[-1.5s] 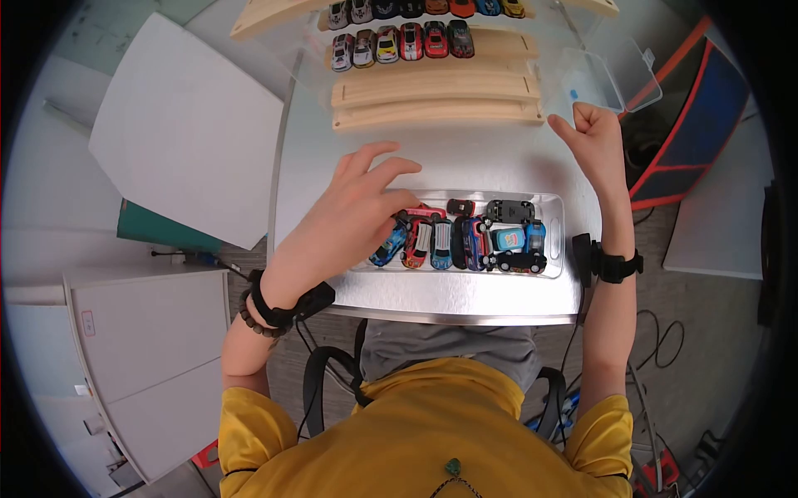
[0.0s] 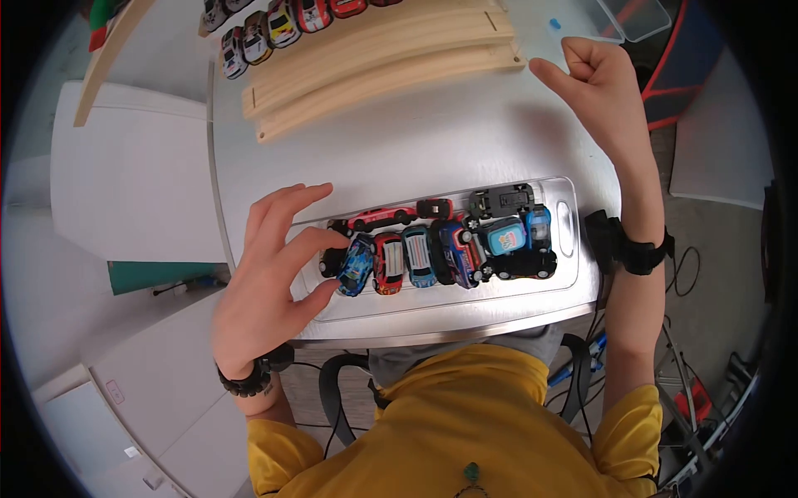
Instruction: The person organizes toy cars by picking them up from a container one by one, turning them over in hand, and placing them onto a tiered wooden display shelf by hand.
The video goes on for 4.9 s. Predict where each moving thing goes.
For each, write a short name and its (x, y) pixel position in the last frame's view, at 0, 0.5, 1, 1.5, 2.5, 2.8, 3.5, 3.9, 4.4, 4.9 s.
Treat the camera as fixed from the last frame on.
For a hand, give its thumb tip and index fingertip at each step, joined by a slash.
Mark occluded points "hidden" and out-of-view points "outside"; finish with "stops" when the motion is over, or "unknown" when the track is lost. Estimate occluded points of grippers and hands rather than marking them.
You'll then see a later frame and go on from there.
dark blue racing car with red stripes: (456, 254) (456, 254) (456, 254) (447, 255) (493, 80) (506, 62) stops
red toy car with black underside: (471, 248) (471, 248) (471, 248) (482, 245) (488, 264) (488, 264) (474, 237) (474, 235) (466, 224) hidden
left hand: (325, 288)/(340, 248) (360, 286)/(385, 254) (427, 261)/(475, 239) (419, 258)/(445, 244) (442, 261)/(471, 260) (454, 239)/(470, 238) (433, 259)/(459, 249) (428, 258)/(460, 249) (425, 255)/(451, 245) (485, 265)/(525, 257)
right hand: (539, 62)/(600, 78) (554, 71)/(587, 87) (563, 62)/(603, 87) (547, 58)/(607, 83) (517, 121)/(518, 102) (527, 97)/(531, 86) (521, 99)/(520, 82) stops

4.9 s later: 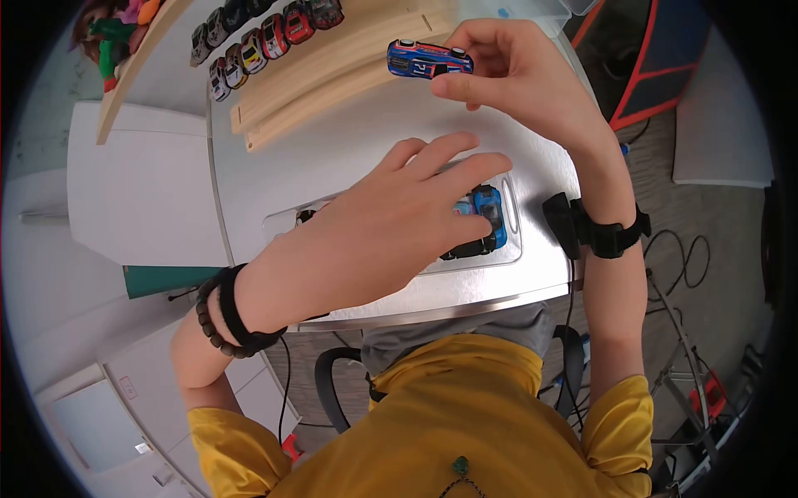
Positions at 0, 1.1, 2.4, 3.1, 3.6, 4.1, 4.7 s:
dark blue racing car with red stripes: (429, 61) (436, 58) (439, 54) (436, 55) (424, 68) (420, 82) (427, 80)
multicolored toy car with black underside: (469, 248) (436, 248) stops
left hand: (428, 243)/(462, 233) (390, 254)/(406, 247) (421, 201)/(460, 188) (415, 214)/(403, 195) (270, 234)/(266, 212) (286, 209)/(274, 191) (293, 231)/(278, 196)
right hand: (435, 88)/(446, 74) (444, 85)/(454, 71) (445, 78)/(458, 62) (445, 83)/(460, 69) (430, 91)/(430, 57) (424, 106)/(425, 66) (424, 105)/(429, 62)

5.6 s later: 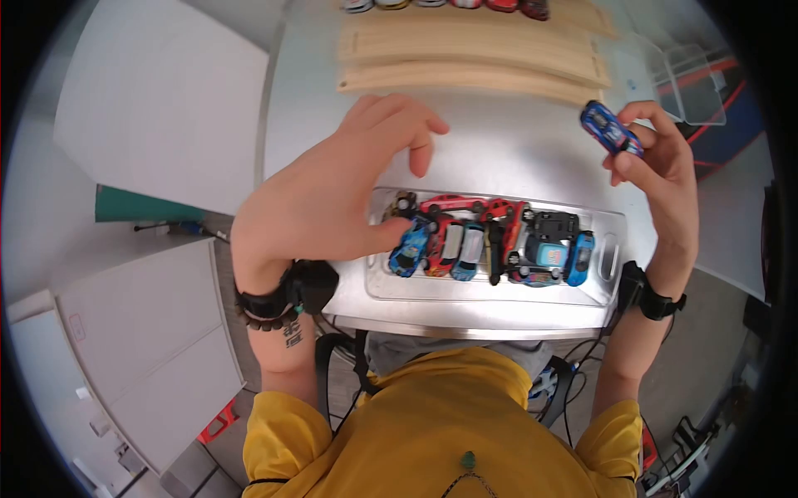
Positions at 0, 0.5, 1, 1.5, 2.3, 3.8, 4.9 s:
dark blue racing car with red stripes: (611, 131) (611, 140) (629, 143) (611, 55) (573, 17) outside outside
left hand: (388, 217)/(405, 175) (421, 217)/(434, 168) (431, 223)/(449, 159) (419, 161)/(400, 89) (408, 118)/(379, 72) (412, 119)/(390, 88) unknown
right hand: (615, 158)/(617, 116) (623, 160)/(614, 122) (632, 167)/(632, 122) (623, 55)/(593, 17) (578, 44)/outside (569, 35)/outside (564, 17)/(568, 5)

